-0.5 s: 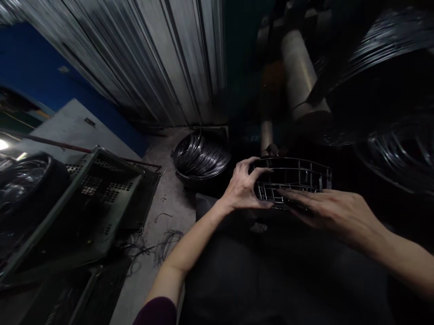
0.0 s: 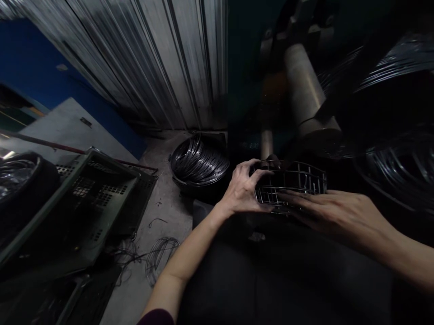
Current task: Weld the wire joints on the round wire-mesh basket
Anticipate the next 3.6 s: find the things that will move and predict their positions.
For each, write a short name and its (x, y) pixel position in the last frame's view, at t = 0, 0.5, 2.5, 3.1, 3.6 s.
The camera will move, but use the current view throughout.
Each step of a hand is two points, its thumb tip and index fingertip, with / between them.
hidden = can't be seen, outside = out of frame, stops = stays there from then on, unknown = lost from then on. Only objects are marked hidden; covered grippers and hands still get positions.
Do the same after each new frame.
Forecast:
round wire-mesh basket: (288, 187) (285, 194) (264, 190) (281, 192) (276, 196)
left hand: (273, 209)/(271, 174) (275, 208)/(269, 170) (249, 207)/(249, 168) (263, 209)/(271, 176) (262, 204)/(268, 170)
right hand: (301, 207)/(285, 196) (298, 205)/(283, 192) (266, 199)/(271, 201) (295, 210)/(281, 198) (295, 205)/(280, 192)

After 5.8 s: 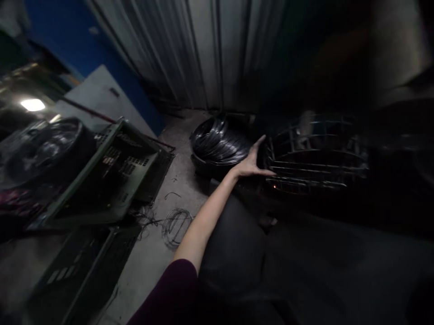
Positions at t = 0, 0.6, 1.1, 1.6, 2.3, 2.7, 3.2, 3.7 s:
round wire-mesh basket: (313, 158) (306, 164) (319, 177) (302, 175) (307, 166) (305, 170) (303, 159) (304, 164)
left hand: (272, 173)/(259, 133) (282, 171)/(265, 124) (297, 193)/(301, 158) (295, 196)/(302, 163) (303, 185)/(311, 149) (304, 182)/(307, 146) (302, 167)/(303, 134) (302, 167)/(301, 135)

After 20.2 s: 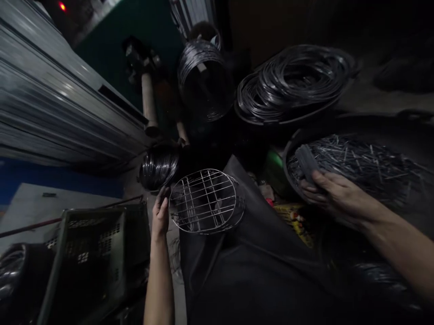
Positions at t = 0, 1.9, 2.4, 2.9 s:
bundle of short metal strips: (308, 165) (304, 278) (302, 266) (309, 261)
left hand: (165, 198)/(163, 188) (327, 315)/(310, 298) (331, 309)/(313, 273) (311, 283)/(307, 280)

